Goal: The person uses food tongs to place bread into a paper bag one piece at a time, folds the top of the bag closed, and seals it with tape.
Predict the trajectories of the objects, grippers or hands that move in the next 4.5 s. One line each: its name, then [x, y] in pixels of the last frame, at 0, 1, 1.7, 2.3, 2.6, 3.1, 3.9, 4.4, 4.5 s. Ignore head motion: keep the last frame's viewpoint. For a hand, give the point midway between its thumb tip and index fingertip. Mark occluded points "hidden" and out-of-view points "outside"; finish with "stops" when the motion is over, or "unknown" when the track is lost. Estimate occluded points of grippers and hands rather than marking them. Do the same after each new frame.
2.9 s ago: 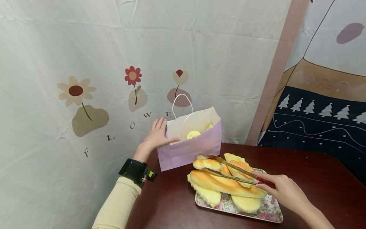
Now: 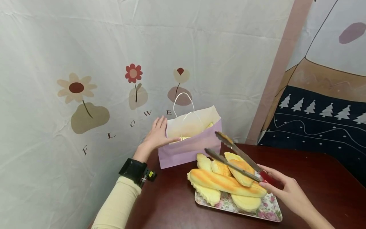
metal tongs with red handle: [243, 165] [243, 188] [249, 180] [258, 164] [265, 150] [256, 125] [215, 109] [220, 125] [222, 125]
long baguette: [226, 183] [227, 183] [228, 173] [232, 153] [239, 134] [233, 104] [198, 96] [198, 112] [199, 114]
right hand: [260, 175] [260, 196] [268, 191] [278, 179] [285, 167] [268, 138] [227, 121] [235, 134] [237, 136]

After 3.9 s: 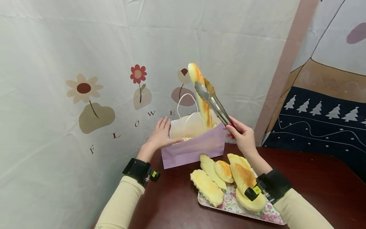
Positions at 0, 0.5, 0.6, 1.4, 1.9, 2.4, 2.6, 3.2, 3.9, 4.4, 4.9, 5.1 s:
metal tongs with red handle: [218, 110] [223, 126] [225, 126] [231, 134] [241, 138] [256, 148] [264, 159] [277, 181] [276, 193] [273, 195] [276, 191] [278, 182]
long baguette: [201, 97] [202, 113] [202, 115] [189, 125] stops
triangular browned bread: [244, 178] [244, 178] [244, 178] [244, 178] [244, 178] [244, 178] [244, 178] [244, 178] [244, 178] [246, 175] [247, 172] [246, 162]
right hand: [230, 122] [239, 135] [240, 137] [246, 143] [256, 148] [276, 160] [284, 170] [303, 196] [300, 210] [297, 212] [301, 208] [302, 200]

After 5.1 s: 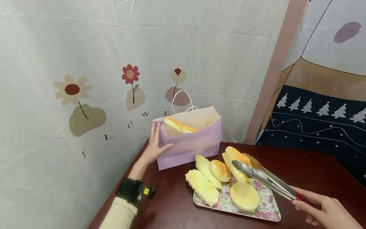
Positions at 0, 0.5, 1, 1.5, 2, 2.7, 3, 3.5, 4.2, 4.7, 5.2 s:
metal tongs with red handle: [271, 180] [267, 153] [250, 127] [234, 121] [230, 127] [236, 133] [240, 148] [243, 170] [244, 179] [245, 178] [245, 170]
triangular browned bread: [238, 163] [236, 134] [225, 111] [211, 105] [207, 114] [202, 125] stops
small round golden bun: [220, 170] [220, 170] [220, 170] [220, 170] [220, 170] [220, 170] [220, 170] [220, 170] [220, 170] [220, 169] [220, 157]
right hand: [294, 197] [290, 168] [268, 141] [248, 130] [245, 135] [254, 145] [258, 160] [263, 180] [261, 188] [262, 188] [265, 180]

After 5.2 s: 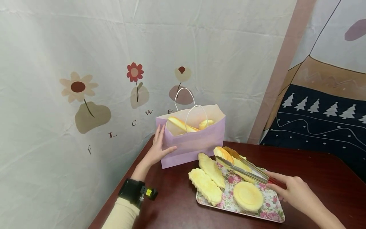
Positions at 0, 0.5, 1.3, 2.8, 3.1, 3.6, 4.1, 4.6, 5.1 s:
metal tongs with red handle: [248, 170] [253, 144] [246, 131] [236, 141] [234, 162] [233, 185] [232, 190] [233, 189] [234, 180]
small round golden bun: [224, 156] [230, 127] [222, 109] [197, 129] stops
oblong ridged bread: [205, 186] [205, 186] [205, 186] [205, 186] [205, 186] [205, 186] [205, 186] [206, 187] [205, 172]
right hand: [268, 180] [271, 159] [257, 142] [255, 155] [257, 172] [252, 193] [248, 200] [250, 200] [254, 190]

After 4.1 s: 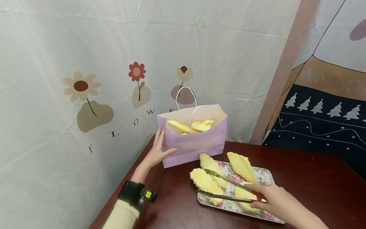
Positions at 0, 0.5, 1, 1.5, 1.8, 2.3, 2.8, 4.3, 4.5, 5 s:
metal tongs with red handle: [233, 190] [234, 189] [236, 180] [238, 164] [240, 148] [253, 126] [234, 121] [249, 141] [248, 147] [243, 169]
oblong ridged bread: [206, 186] [207, 187] [206, 172] [205, 152] [209, 132] [228, 100] [216, 102] [201, 122] stops
right hand: [249, 200] [251, 200] [256, 190] [261, 173] [265, 162] [264, 137] [248, 133] [266, 156] [268, 163] [262, 179]

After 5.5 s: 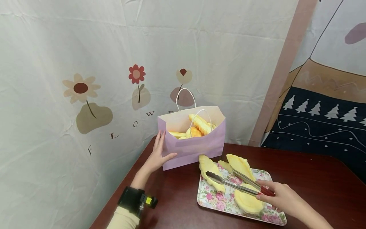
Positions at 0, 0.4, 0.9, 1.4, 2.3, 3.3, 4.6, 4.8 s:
metal tongs with red handle: [240, 182] [238, 190] [239, 189] [241, 187] [256, 184] [273, 150] [200, 140] [200, 141]
pale croissant: [212, 173] [212, 173] [212, 172] [212, 169] [222, 164] [235, 109] [181, 109] [182, 113]
right hand: [258, 192] [256, 196] [258, 203] [261, 202] [282, 199] [295, 169] [208, 153] [207, 153]

